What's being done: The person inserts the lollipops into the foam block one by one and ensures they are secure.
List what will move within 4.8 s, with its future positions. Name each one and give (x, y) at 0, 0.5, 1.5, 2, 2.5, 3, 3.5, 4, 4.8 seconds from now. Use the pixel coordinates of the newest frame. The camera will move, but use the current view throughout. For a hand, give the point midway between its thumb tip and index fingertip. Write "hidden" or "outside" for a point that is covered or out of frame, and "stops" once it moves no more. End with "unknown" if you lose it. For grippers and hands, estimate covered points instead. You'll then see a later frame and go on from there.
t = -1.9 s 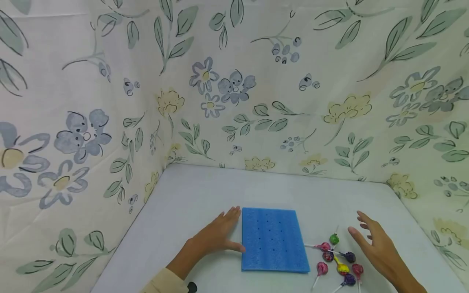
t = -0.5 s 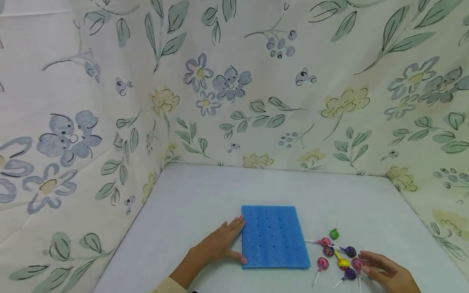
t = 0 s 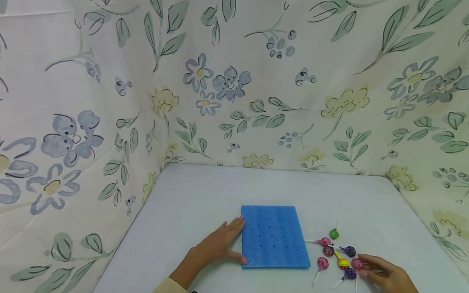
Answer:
pink-red wrapped lollipop: (357, 265) (358, 267) (361, 249) (344, 241) (330, 235) (314, 227) (299, 220) (285, 216) (267, 213)
right hand: (358, 266) (356, 269) (353, 246) (340, 247) (324, 238) (309, 230) (297, 224) (282, 221) (264, 217)

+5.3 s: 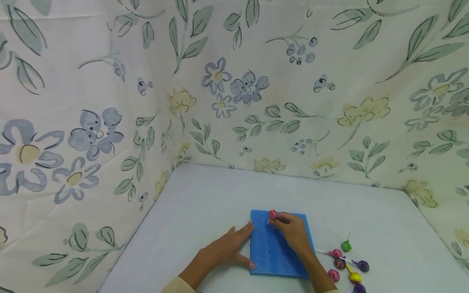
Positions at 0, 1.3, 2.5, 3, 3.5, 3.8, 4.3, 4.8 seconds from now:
right hand: (271, 221) (268, 223) (301, 227) (319, 231) (338, 239) (350, 244) (363, 250) (366, 254)

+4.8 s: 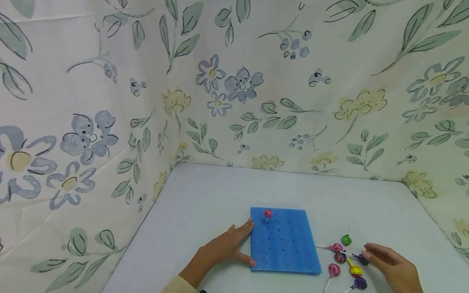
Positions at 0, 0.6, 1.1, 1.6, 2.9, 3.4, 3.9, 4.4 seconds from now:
dark purple wrapped lollipop: (364, 259) (364, 259) (364, 259) (365, 259) (363, 242) (354, 237) (342, 231) (330, 228)
right hand: (366, 248) (362, 255) (359, 259) (359, 260) (359, 238) (351, 236) (344, 233) (331, 237)

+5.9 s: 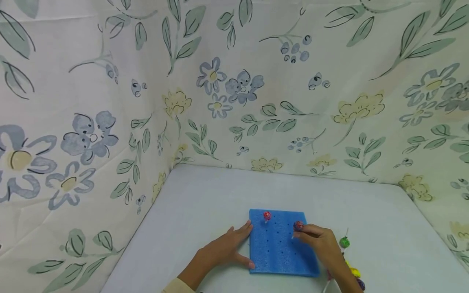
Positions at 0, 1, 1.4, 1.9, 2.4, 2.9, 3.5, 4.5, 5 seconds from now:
dark purple wrapped lollipop: (298, 226) (279, 222) (274, 222) (271, 221) (269, 223) stops
right hand: (295, 234) (274, 230) (270, 229) (268, 228) (268, 231) (268, 230) (279, 230) (314, 239) (334, 248)

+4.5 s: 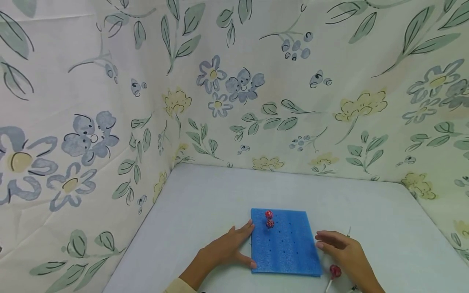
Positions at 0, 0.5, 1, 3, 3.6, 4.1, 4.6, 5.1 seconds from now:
dark purple wrapped lollipop: (361, 284) (361, 284) (361, 284) hidden (359, 281) (357, 270) (354, 255) (345, 250)
right hand: (316, 239) (336, 248) (345, 255) unknown

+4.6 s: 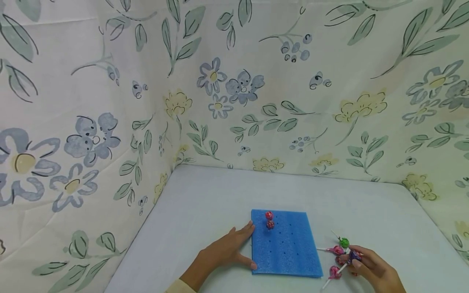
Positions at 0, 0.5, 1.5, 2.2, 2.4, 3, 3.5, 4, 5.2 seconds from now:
dark purple wrapped lollipop: (355, 256) (346, 251) (320, 241) (302, 234) (299, 233) (286, 231) (279, 232) (275, 233) (272, 235)
right hand: (351, 254) (342, 255) (317, 248) (299, 240) (295, 239) (281, 237) (273, 238) (270, 238) (271, 241)

